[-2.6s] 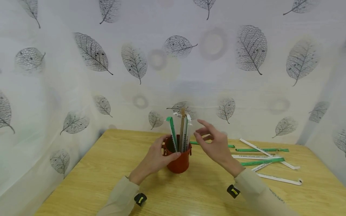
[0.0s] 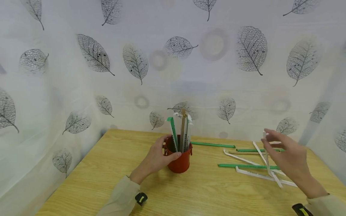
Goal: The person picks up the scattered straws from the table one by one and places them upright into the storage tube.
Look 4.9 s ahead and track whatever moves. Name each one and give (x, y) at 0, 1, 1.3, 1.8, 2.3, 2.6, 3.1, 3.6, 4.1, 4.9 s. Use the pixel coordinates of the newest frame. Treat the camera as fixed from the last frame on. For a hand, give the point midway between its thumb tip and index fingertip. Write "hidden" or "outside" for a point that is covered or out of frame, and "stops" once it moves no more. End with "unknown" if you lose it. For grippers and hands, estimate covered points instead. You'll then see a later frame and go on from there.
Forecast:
white paper-wrapped straw: (267, 156) (264, 138) (238, 128) (207, 120) (195, 125) (192, 133) (171, 139) stops
right hand: (266, 135) (280, 121) (251, 111) (216, 102) (202, 107) (196, 116) (191, 128) (200, 127) (242, 138) (267, 157)

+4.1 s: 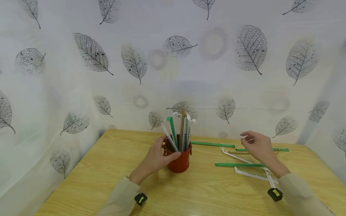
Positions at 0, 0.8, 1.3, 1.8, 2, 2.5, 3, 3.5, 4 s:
green paper-wrapped straw: (247, 165) (247, 165) (246, 166) (249, 159) (254, 156) (261, 152) (253, 154) (250, 158) (248, 156)
right hand: (241, 138) (266, 156) (265, 167) (271, 162) (273, 157) (272, 144) (260, 137) (257, 140) (253, 140)

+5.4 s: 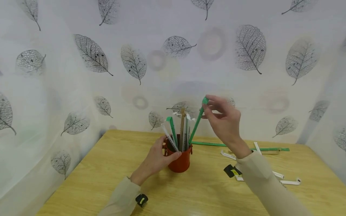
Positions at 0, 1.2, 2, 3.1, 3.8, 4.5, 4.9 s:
green paper-wrapped straw: (197, 122) (190, 136) stops
white paper-wrapped straw: (286, 182) (286, 182) (242, 178) (269, 163) (262, 155) (261, 158) (260, 160)
right hand: (204, 104) (194, 129) (239, 175) (253, 143) (264, 138) (269, 141) (260, 145)

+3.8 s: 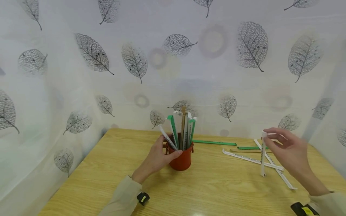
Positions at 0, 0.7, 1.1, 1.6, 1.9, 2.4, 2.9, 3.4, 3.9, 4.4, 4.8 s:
white paper-wrapped straw: (263, 154) (262, 157) (261, 159) (250, 145) (234, 135) (214, 123) (199, 118) (193, 129) (191, 134) stops
right hand: (265, 137) (270, 140) (262, 144) (253, 132) (238, 122) (219, 108) (205, 104) (196, 116) (192, 128) (192, 129) (203, 128)

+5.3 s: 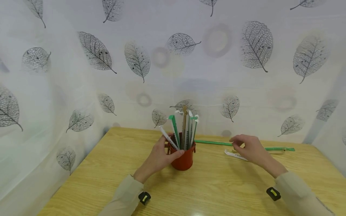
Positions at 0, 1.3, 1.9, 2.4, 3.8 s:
white paper-wrapped straw: (237, 156) (233, 153) (236, 152) (237, 156) (203, 124)
right hand: (231, 144) (230, 150) (228, 148) (223, 142) (212, 106)

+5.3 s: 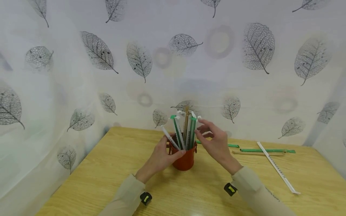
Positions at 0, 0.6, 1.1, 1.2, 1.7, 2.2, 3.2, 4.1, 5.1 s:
white paper-wrapped straw: (276, 168) (276, 168) (276, 167) (276, 167) (276, 170) (276, 167) (258, 141) (247, 135) (209, 123)
right hand: (197, 127) (232, 128) (260, 143) (262, 145) (263, 148) (265, 143) (263, 123) (255, 122) (217, 108)

